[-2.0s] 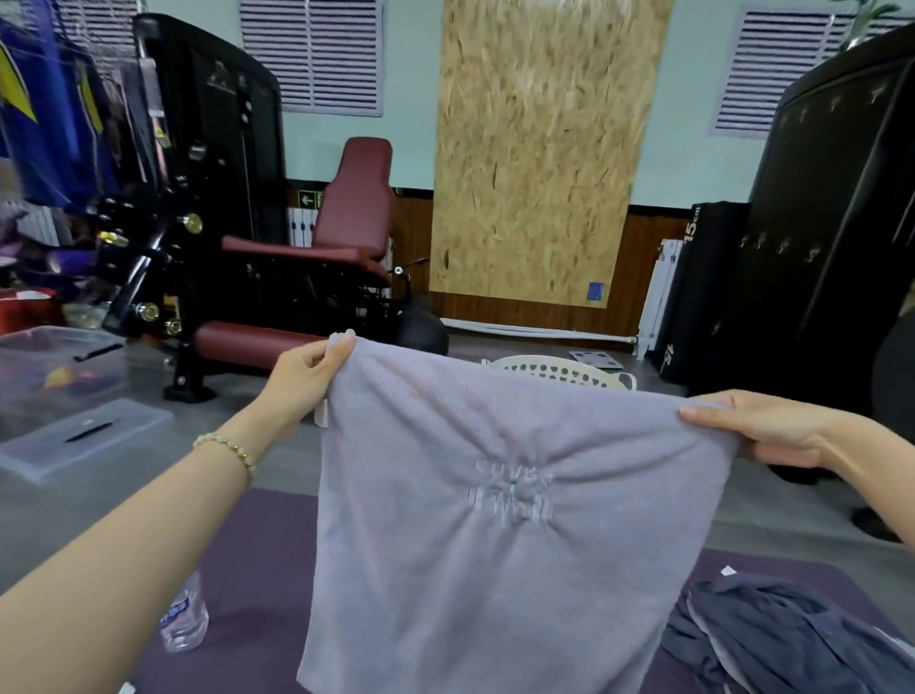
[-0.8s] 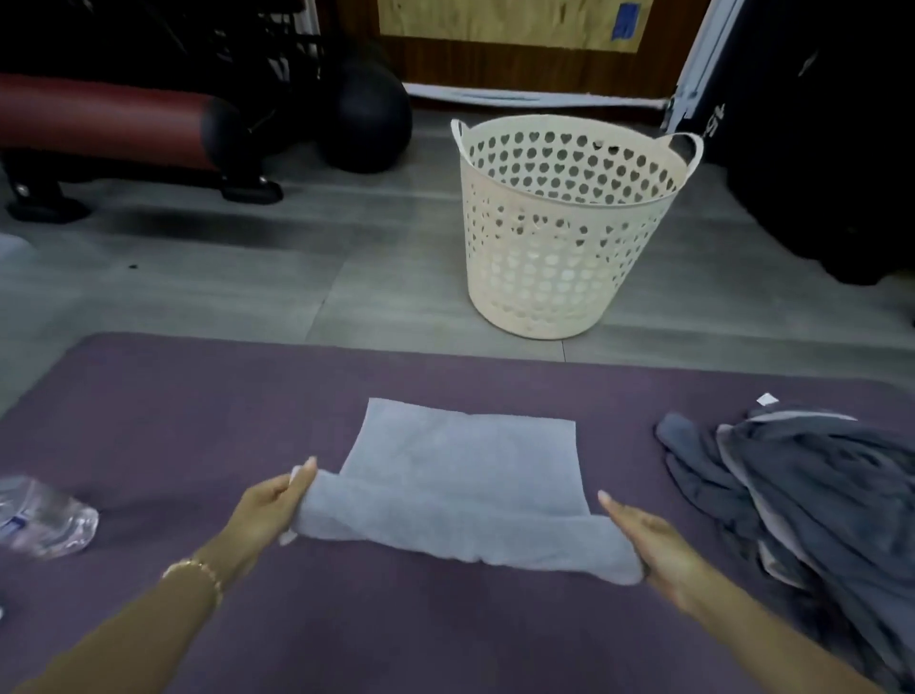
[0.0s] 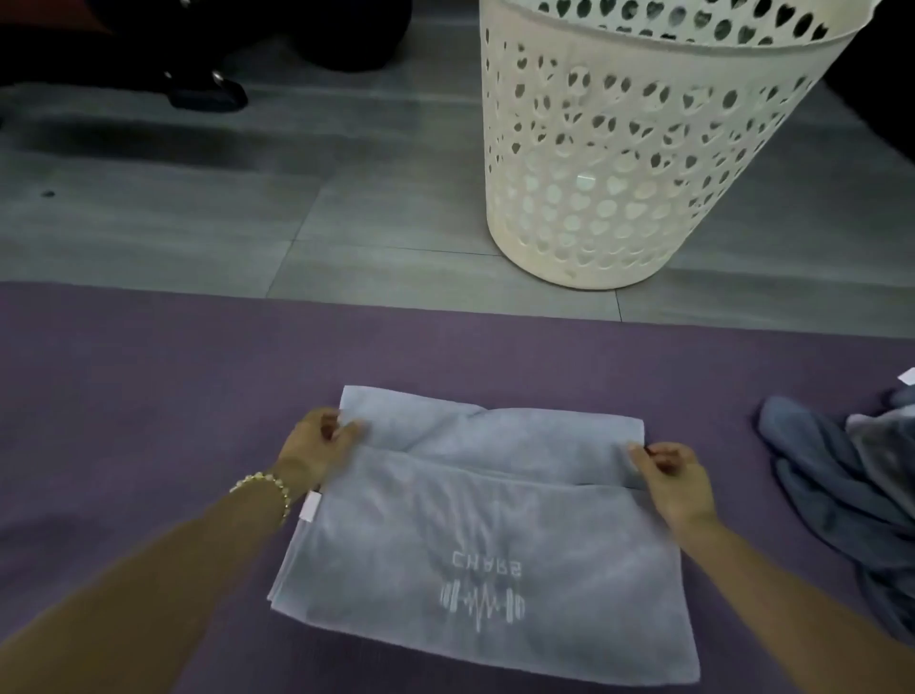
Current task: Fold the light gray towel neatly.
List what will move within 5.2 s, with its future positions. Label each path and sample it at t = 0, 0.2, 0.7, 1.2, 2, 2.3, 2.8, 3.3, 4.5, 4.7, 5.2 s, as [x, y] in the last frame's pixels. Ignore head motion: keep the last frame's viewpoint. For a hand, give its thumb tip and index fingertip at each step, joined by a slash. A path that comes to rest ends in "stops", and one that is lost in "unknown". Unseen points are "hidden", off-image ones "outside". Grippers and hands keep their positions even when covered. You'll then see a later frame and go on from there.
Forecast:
light gray towel: [486, 532] [485, 529] [490, 522] [489, 529] [491, 501] [492, 483] [491, 490] [496, 545] stops
left hand: [366, 420]/[344, 430] [363, 375]/[345, 395] [359, 380]/[334, 398] [400, 465]/[388, 447] [367, 409]/[356, 427] [358, 383]/[355, 399] [350, 478]/[337, 502] [317, 557]/[325, 590] [346, 441]/[328, 433] [450, 538]/[452, 485] [378, 514]/[353, 467]
right hand: [627, 446]/[644, 460] [625, 410]/[632, 434] [645, 414]/[649, 429] [607, 503]/[625, 508] [622, 428]/[627, 442] [635, 410]/[638, 427] [626, 492]/[628, 521] [659, 585]/[654, 599] [647, 456]/[664, 464] [522, 510]/[526, 472] [628, 538]/[647, 490]

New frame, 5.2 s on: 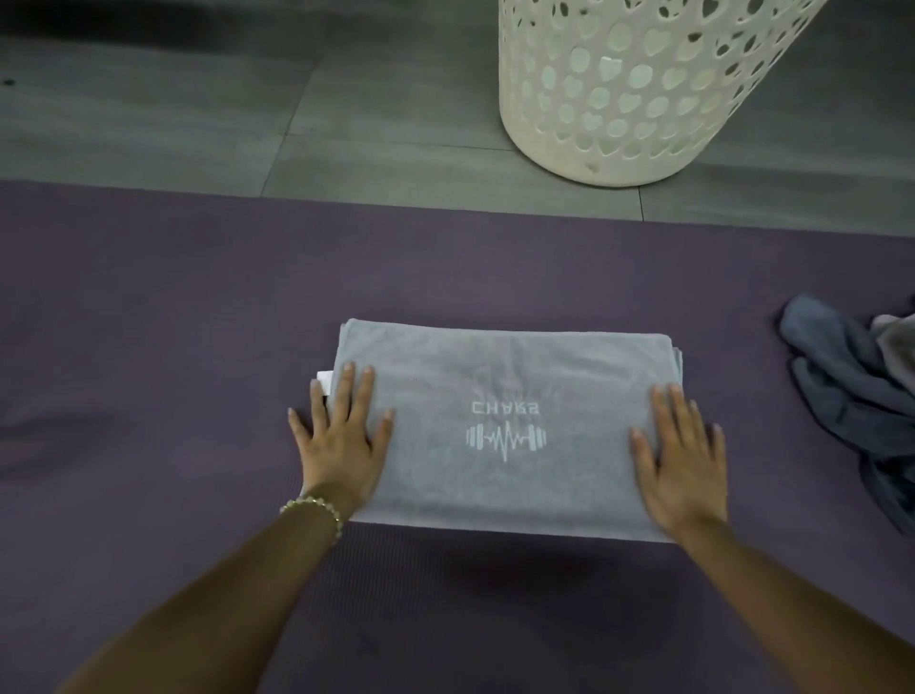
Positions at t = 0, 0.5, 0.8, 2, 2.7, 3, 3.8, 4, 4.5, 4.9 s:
light gray towel: [505, 432] [513, 432] [510, 432] [572, 421] [607, 437] [604, 441] [622, 432] stops
left hand: [389, 408]/[362, 365] [344, 412]/[317, 412] [351, 410]/[346, 414] [503, 383]/[495, 334] [558, 336]/[546, 325] [546, 336]/[532, 345] [573, 341]/[548, 296] [581, 381]/[558, 339] [589, 373]/[558, 324] [575, 456]/[546, 409]
right hand: [639, 430]/[661, 387] [440, 446]/[444, 404] [399, 434]/[407, 393] [605, 379]/[599, 356] [658, 347]/[655, 341] [653, 365]/[662, 386] [674, 390]/[706, 364] [604, 379]/[608, 339] [653, 368]/[668, 325] [619, 472]/[616, 421]

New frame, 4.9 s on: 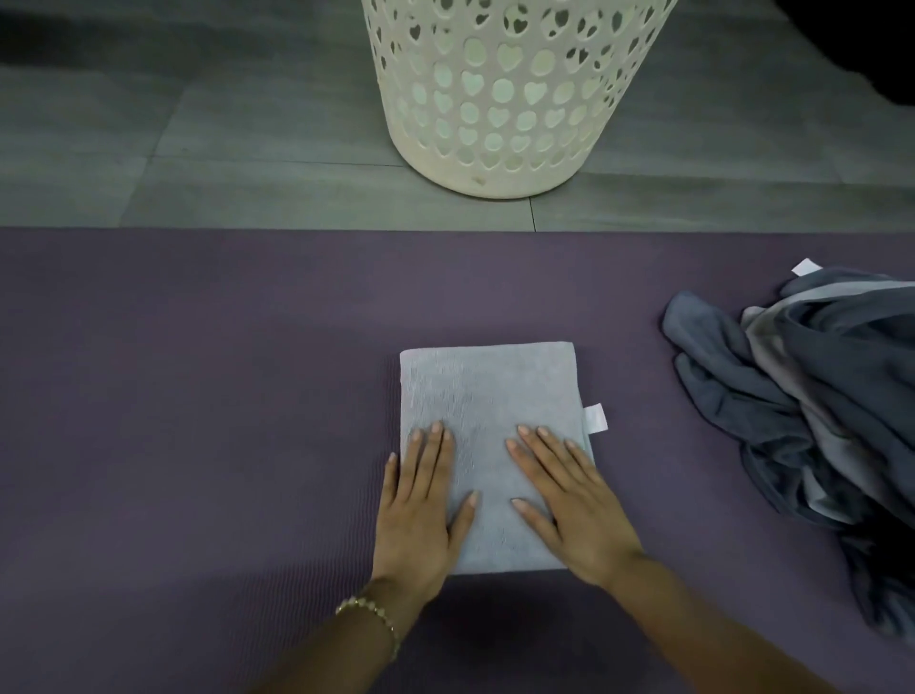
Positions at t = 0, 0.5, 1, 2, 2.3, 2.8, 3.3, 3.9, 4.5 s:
light gray towel: [495, 455] [503, 466] [509, 467] [452, 414] [445, 491] [452, 464] [452, 467] [452, 467] [459, 453]
left hand: [470, 482]/[443, 433] [436, 436]/[418, 449] [472, 415]/[487, 420] [379, 384]/[377, 429] [384, 462]/[386, 469] [381, 399]/[366, 438] [442, 457]/[439, 395] [412, 424]/[365, 376] [396, 422]/[393, 444]
right hand: [517, 492]/[514, 438] [562, 437]/[581, 440] [546, 422]/[543, 439] [527, 404]/[516, 401] [510, 474]/[518, 448] [513, 410]/[527, 445] [459, 432]/[460, 390] [499, 418]/[533, 379] [502, 455]/[517, 470]

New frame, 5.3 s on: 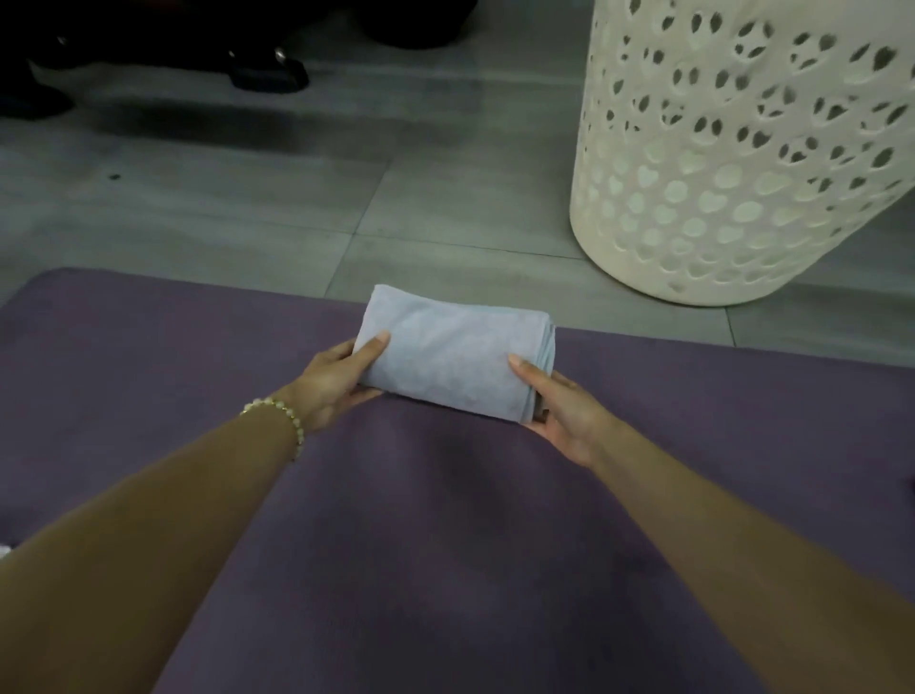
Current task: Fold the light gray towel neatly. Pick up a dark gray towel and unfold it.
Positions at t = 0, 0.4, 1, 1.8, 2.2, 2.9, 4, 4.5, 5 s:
light gray towel: [455, 353] [443, 378] [434, 360] stops
left hand: [388, 334]/[387, 341] [372, 366]/[373, 373] [408, 395]/[369, 370] outside outside unknown
right hand: [507, 361]/[506, 358] [491, 378]/[499, 392] [611, 434]/[633, 409] outside outside unknown

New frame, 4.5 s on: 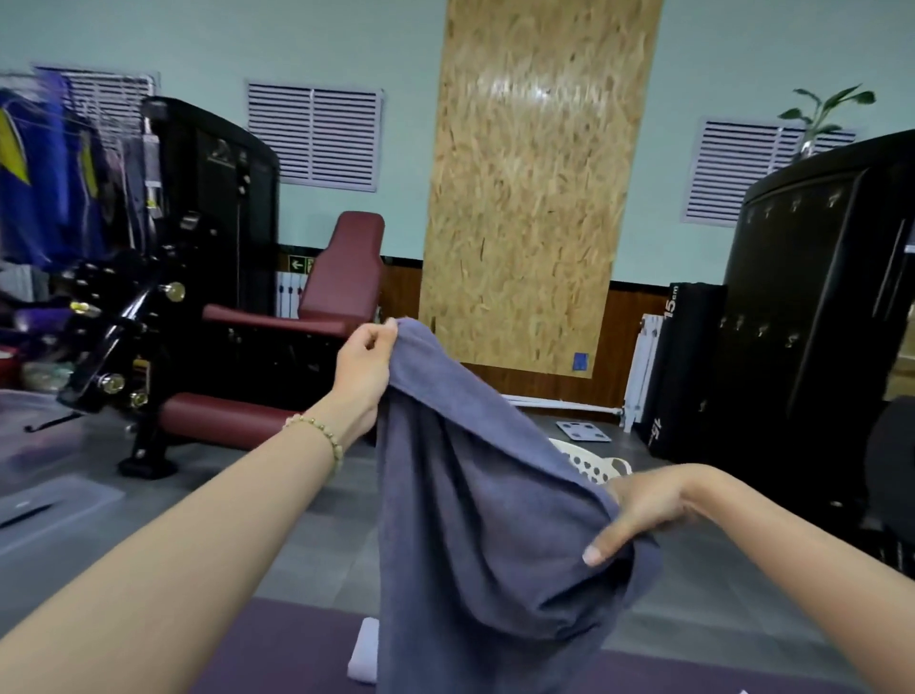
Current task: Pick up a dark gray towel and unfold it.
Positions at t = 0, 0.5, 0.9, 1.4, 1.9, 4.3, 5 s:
dark gray towel: [486, 537] [492, 612] [488, 617] [423, 600] [449, 610] outside outside
left hand: [391, 318]/[402, 338] [518, 446]/[536, 474] [487, 409]/[481, 450] [425, 394]/[447, 435] [380, 417]/[387, 436] outside outside
right hand: [583, 564]/[561, 544] [522, 481]/[507, 489] [527, 492]/[502, 511] [515, 511]/[514, 535] [592, 434]/[573, 441] outside outside

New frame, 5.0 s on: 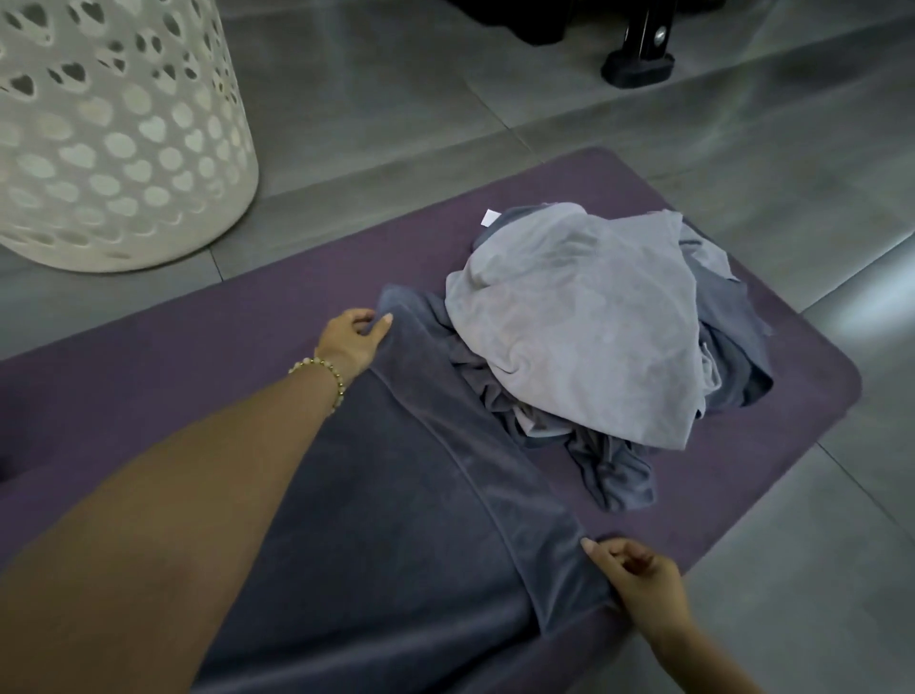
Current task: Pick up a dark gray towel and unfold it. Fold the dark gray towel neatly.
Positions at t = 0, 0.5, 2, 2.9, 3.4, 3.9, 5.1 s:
dark gray towel: [379, 537] [219, 656] outside outside outside outside [255, 641]
left hand: [389, 317]/[374, 319] [154, 471]/[158, 507] outside outside outside outside [170, 382]/[145, 409]
right hand: [584, 549]/[595, 567] [380, 538]/[414, 485] outside outside outside outside [374, 589]/[402, 621]

